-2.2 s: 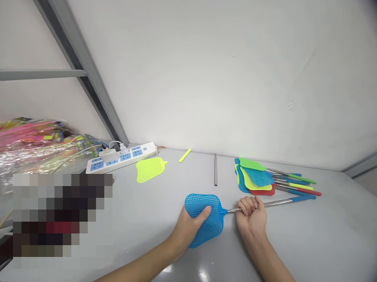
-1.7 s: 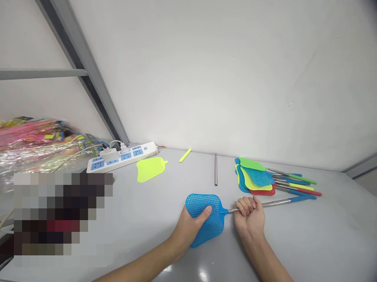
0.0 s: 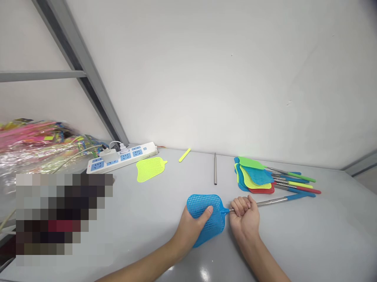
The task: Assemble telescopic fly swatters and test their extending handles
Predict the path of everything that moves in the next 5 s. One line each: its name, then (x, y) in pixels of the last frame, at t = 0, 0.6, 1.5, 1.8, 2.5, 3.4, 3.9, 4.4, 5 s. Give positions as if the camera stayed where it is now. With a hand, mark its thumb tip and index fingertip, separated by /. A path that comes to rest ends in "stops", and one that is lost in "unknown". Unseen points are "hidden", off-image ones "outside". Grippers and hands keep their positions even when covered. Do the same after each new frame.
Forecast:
blue telescopic fly swatter: (229, 211) (229, 211) (229, 210) (229, 208) (226, 199) (227, 197) (226, 196) (225, 196) (223, 193)
left hand: (212, 206)/(208, 202) (213, 207)/(209, 203) (213, 207)/(209, 201) (213, 204)/(211, 200) (205, 195)/(207, 192) (205, 193)/(207, 192) (205, 192)/(206, 191) (203, 190)/(206, 190) (200, 188)/(204, 188)
right hand: (250, 194)/(250, 208) (251, 194)/(249, 209) (244, 195)/(248, 208) (245, 192)/(249, 205) (240, 185)/(239, 189) (240, 185)/(235, 187) (239, 185)/(232, 187) (243, 185)/(237, 184) (268, 186)/(265, 182)

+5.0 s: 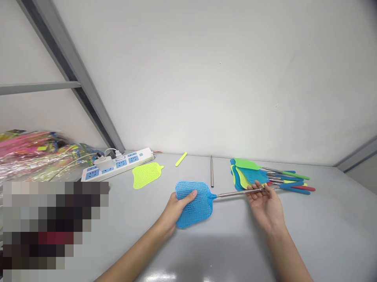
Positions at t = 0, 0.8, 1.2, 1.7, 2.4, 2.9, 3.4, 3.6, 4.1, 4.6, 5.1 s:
blue telescopic fly swatter: (219, 196) (216, 202) (214, 203) (215, 203) (217, 204) (217, 204) (217, 204) (219, 205) (216, 205) stops
right hand: (263, 186)/(260, 182) (277, 195)/(284, 204) (278, 196)/(283, 207) (278, 196)/(283, 207) (276, 197)/(282, 207) (276, 195)/(281, 206) (277, 194)/(282, 205) (279, 194)/(283, 206) (277, 195)/(281, 207) stops

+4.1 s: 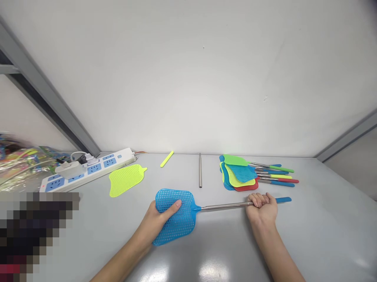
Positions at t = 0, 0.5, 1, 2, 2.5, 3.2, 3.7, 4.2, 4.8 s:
left hand: (183, 201)/(183, 201) (183, 200)/(183, 201) (182, 199)/(183, 200) (183, 212)/(188, 203) (182, 208)/(186, 203) (183, 207)/(186, 204) (183, 207)/(185, 203) (184, 208)/(186, 203) (185, 210)/(187, 205)

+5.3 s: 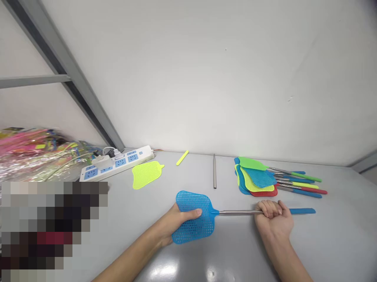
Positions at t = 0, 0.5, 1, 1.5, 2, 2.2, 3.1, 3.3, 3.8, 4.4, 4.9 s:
blue telescopic fly swatter: (223, 212) (220, 210) (219, 209) (215, 205) (217, 208) (219, 210) (218, 213) (218, 213) (219, 214) (222, 216) (224, 217)
left hand: (202, 211)/(203, 205) (198, 208)/(201, 203) (197, 206)/(200, 201) (194, 204)/(198, 198) (196, 206)/(200, 200) (198, 209)/(202, 203) (198, 210)/(199, 205) (198, 209)/(199, 205) (200, 211)/(201, 206) (202, 212)/(203, 208) (203, 213)/(203, 208)
right hand: (277, 202)/(280, 215) (273, 201)/(278, 214) (271, 199)/(276, 210) (267, 192)/(272, 201) (266, 194)/(271, 204) (268, 195)/(274, 205) (269, 197)/(272, 207) (269, 197)/(272, 207) (267, 198)/(271, 208) (262, 199)/(267, 209) (259, 200)/(263, 208)

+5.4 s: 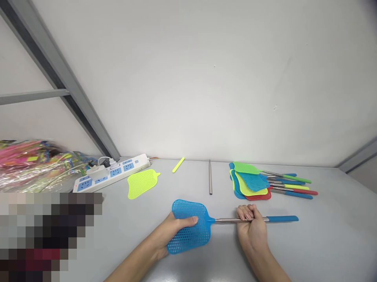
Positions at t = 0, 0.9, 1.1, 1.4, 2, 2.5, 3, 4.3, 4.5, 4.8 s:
blue telescopic fly swatter: (219, 221) (204, 202) (197, 201) (206, 230) (208, 233) (210, 235) (212, 237) (217, 240) stops
left hand: (199, 217)/(200, 213) (181, 199)/(187, 195) (175, 198)/(181, 195) (184, 213)/(188, 209) (189, 219)/(190, 211) (190, 220)/(191, 212) (192, 221)/(192, 214) (197, 225)/(198, 219) stops
right hand: (252, 202)/(254, 212) (274, 192)/(279, 185) (263, 209)/(261, 205) (263, 259)/(266, 274) (253, 252)/(262, 273) (252, 250)/(261, 271) (252, 250)/(260, 271) (250, 250)/(260, 273) (248, 250)/(260, 274) (246, 249)/(258, 273)

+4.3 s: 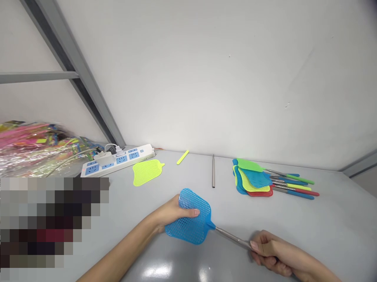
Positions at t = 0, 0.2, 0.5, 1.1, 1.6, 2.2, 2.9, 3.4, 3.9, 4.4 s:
blue telescopic fly swatter: (218, 229) (217, 229) (218, 229) (220, 231) (208, 219) (215, 241) (215, 244) stops
left hand: (200, 214)/(201, 209) (200, 214)/(201, 208) (201, 214)/(200, 207) (203, 215)/(201, 209) (192, 200)/(190, 175) (207, 243)/(206, 251) (209, 247)/(207, 255) (211, 247)/(207, 254) (211, 251)/(204, 257) (209, 247)/(206, 257)
right hand: (249, 241)/(258, 261) (247, 241)/(257, 262) (245, 240)/(255, 262) (245, 240)/(254, 260) (235, 231)/(237, 253) (228, 242)/(231, 261) (222, 240)/(231, 264) (220, 239)/(225, 264) (254, 252)/(257, 265) (250, 252)/(254, 265)

